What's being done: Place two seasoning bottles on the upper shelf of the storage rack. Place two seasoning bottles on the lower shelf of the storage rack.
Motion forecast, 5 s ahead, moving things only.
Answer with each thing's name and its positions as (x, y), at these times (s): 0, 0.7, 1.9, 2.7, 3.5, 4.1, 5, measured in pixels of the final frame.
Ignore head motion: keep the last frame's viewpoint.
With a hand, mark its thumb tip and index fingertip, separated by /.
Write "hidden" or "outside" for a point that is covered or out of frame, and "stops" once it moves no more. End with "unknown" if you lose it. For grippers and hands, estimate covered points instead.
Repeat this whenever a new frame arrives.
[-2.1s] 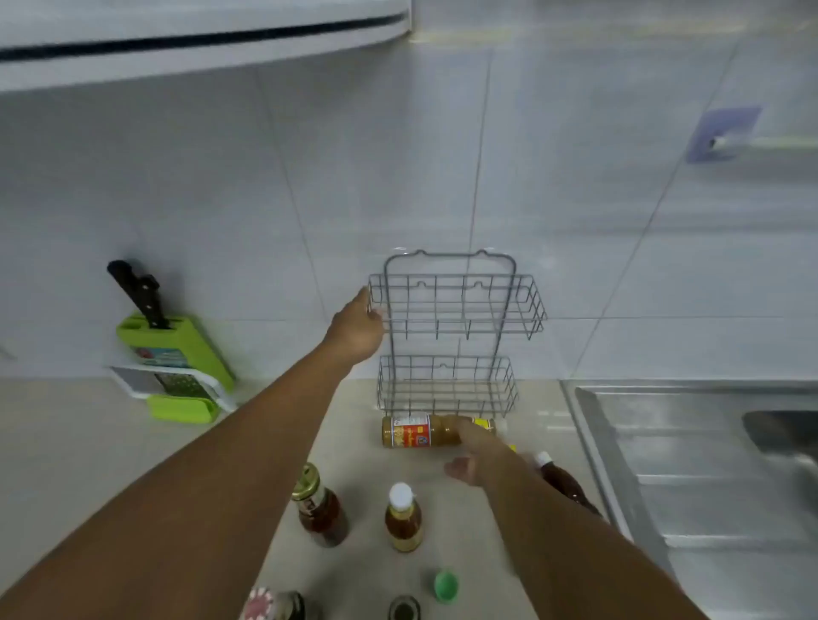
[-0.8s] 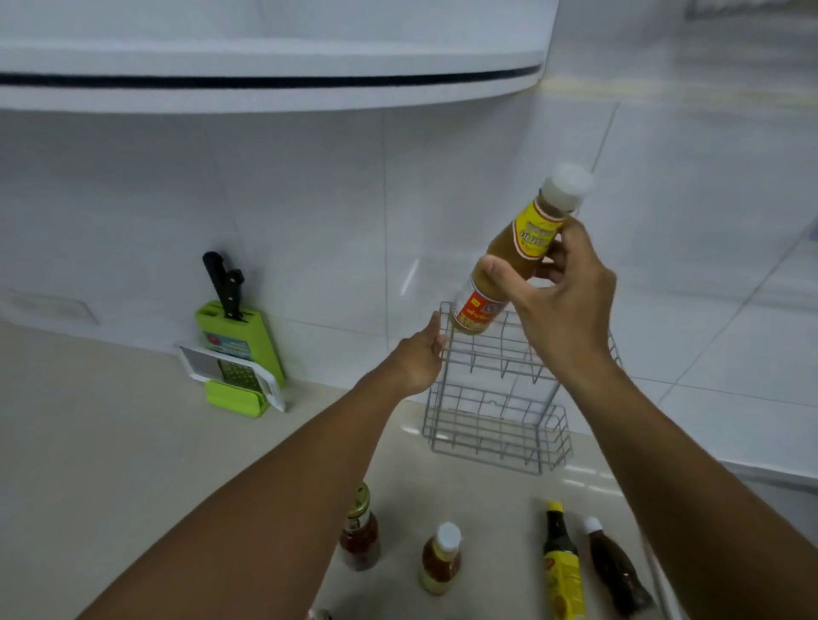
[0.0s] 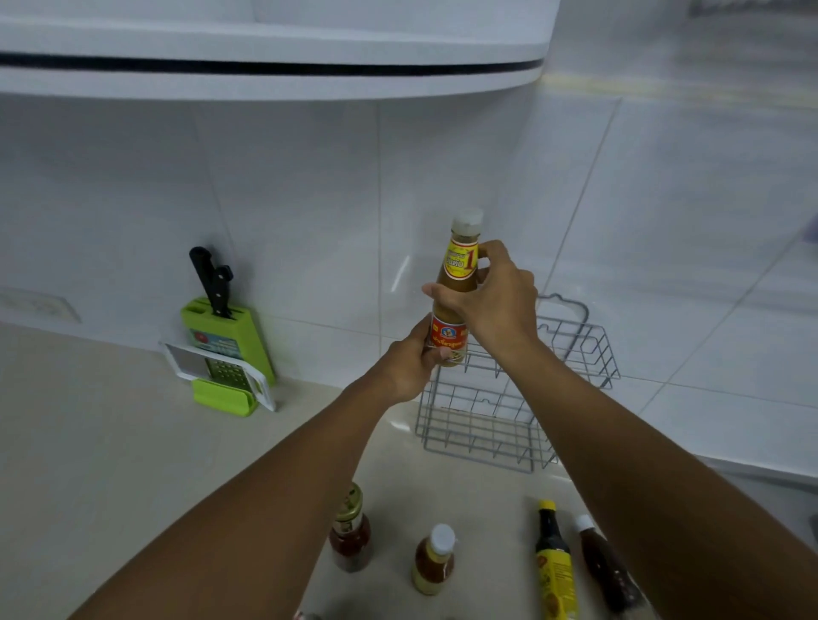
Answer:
Maggi bottle with yellow cap and label: (555, 568) (555, 568) (641, 495) (527, 312) (506, 323) (489, 317) (489, 317)
dark brown plastic bottle with white cap: (610, 571) (610, 571) (667, 483) (550, 311) (530, 320) stops
left hand: (449, 345)/(441, 315) (518, 388)/(483, 393) (651, 465)/(615, 437) (546, 312)/(520, 290) (517, 282)/(498, 277) (414, 332)/(425, 320) (354, 564)/(360, 521)
right hand: (427, 283)/(472, 251) (499, 334)/(521, 306) (656, 486)/(659, 485) (534, 337)/(550, 310) (516, 348)/(527, 315) (522, 353)/(550, 313) (334, 514)/(341, 495)

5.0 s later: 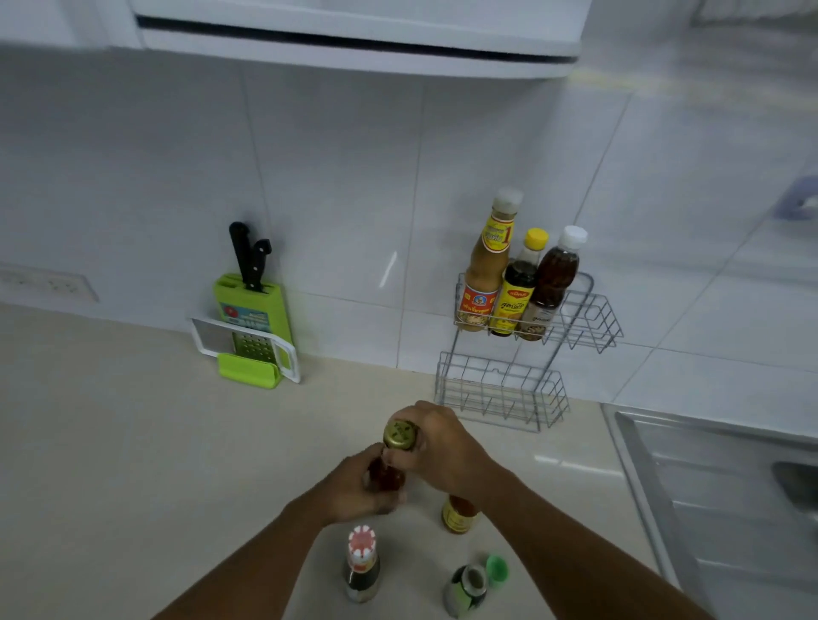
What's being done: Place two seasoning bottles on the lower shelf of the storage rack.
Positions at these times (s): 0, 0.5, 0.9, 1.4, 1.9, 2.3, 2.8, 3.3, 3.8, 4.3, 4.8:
red sauce bottle with gold cap: (389, 464) (403, 409) (444, 366) (456, 380) (453, 355) (478, 362) (466, 361) (458, 364) (466, 359) stops
small chili sauce bottle with white cap and yellow label: (460, 510) (460, 510) (460, 510) (460, 510) (460, 510) (460, 510) (460, 510) (460, 510) (460, 510) (460, 510) (481, 436)
left hand: (400, 498)/(402, 463) (426, 423)/(428, 417) (457, 394)/(440, 383) (490, 398)/(492, 370) (470, 390)/(466, 341) (429, 396)/(426, 364) (431, 394)/(440, 390) (439, 399)/(449, 385) (419, 405)/(425, 388) (430, 446)/(444, 425) (507, 480)/(504, 435)
right hand: (389, 449)/(393, 434) (448, 323)/(446, 333) (491, 297)/(471, 326) (508, 265)/(489, 290) (476, 323)/(476, 321) (475, 381)/(488, 353) (455, 365)/(471, 354) (447, 359)/(458, 353) (482, 374)/(487, 352) (488, 477)/(471, 438) (525, 409)/(532, 402)

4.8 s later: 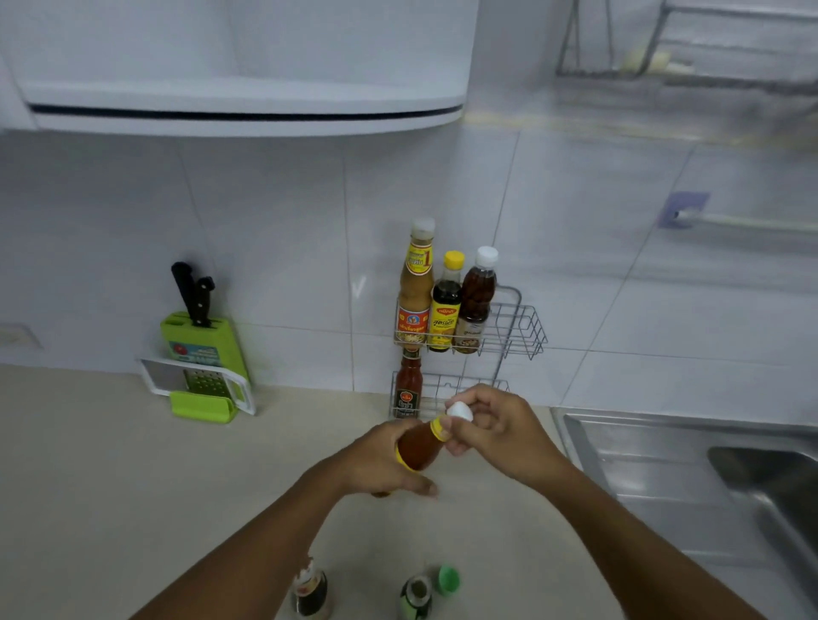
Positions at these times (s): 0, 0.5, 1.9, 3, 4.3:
small chili sauce bottle with white cap and yellow label: (417, 449) (461, 397) (451, 385) (435, 391) (434, 392)
left hand: (437, 488)/(437, 445) (459, 429)/(454, 383) (413, 370)/(401, 353) (414, 394)/(405, 372) outside/(413, 555)
right hand: (445, 418)/(452, 411) (505, 361)/(498, 378) (444, 386)/(457, 371) (430, 398)/(437, 378) (458, 605)/(451, 557)

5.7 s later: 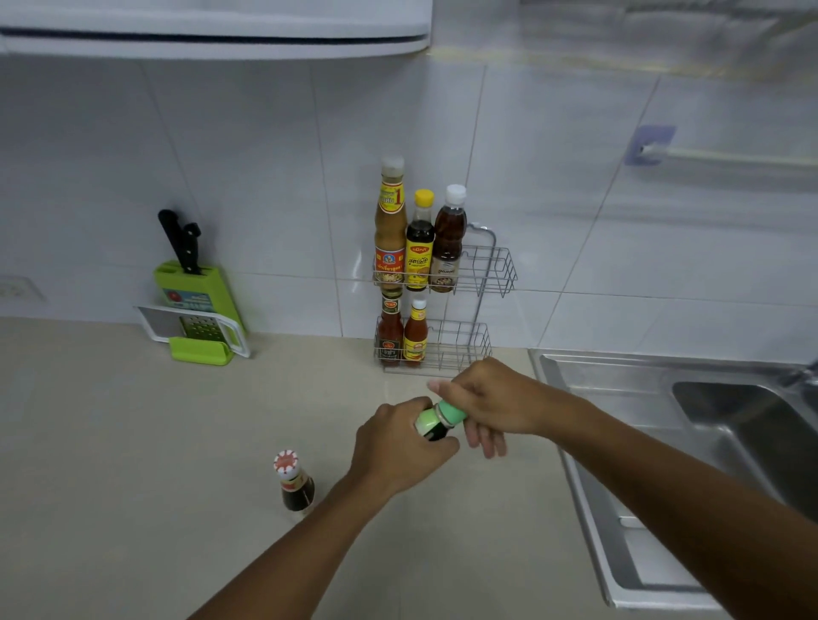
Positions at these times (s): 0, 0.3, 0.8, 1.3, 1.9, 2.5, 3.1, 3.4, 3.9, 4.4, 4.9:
small dark bottle with green label: (431, 426) (442, 427) (407, 448) (435, 436) (459, 334) (444, 332) (435, 341) stops
green bottle cap: (451, 410) (458, 409) (436, 399) (458, 413) (482, 314) (451, 316) (439, 324) stops
dark sauce bottle with red-and-white cap: (295, 486) (295, 486) (295, 486) (295, 486) (295, 486) (295, 486) (295, 486) (295, 486) (295, 486) (292, 488) (349, 403)
left hand: (451, 444)/(432, 438) (463, 443)/(449, 432) (431, 455)/(428, 452) (465, 457)/(457, 450) (423, 354)/(402, 328) (390, 345)/(386, 337) (385, 354)/(387, 339) (357, 356)/(358, 343) (248, 466)/(274, 443) (310, 515)/(312, 491) (351, 438)/(349, 418)
right hand: (430, 387)/(447, 423) (447, 351)/(423, 372) (439, 401)/(428, 387) (459, 385)/(473, 406) (462, 320)/(469, 321) (433, 327)/(451, 326) (422, 341)/(447, 335) (439, 360)/(456, 339) (356, 424)/(342, 398) (285, 475)/(286, 458) (387, 335)/(402, 352)

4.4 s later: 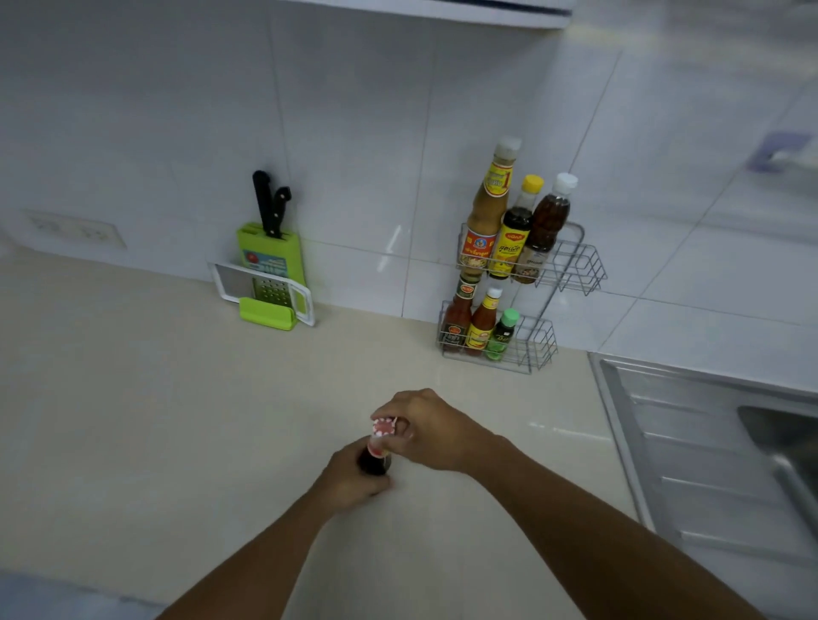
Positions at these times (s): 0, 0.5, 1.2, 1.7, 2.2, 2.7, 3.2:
dark sauce bottle with red-and-white cap: (374, 456) (448, 381) (509, 369) (541, 370) (572, 315) (536, 322) (529, 327)
left hand: (385, 485)/(389, 462) (446, 416)/(444, 396) (509, 405)/(502, 368) (562, 345)/(569, 389) (443, 347)/(437, 335) (450, 339)/(440, 322) (449, 338)/(439, 323)
right hand: (376, 443)/(374, 426) (495, 318)/(506, 337) (555, 311)/(564, 342) (559, 327)/(547, 343) (577, 308)/(583, 315) (534, 317)/(539, 319) (528, 320)/(532, 321)

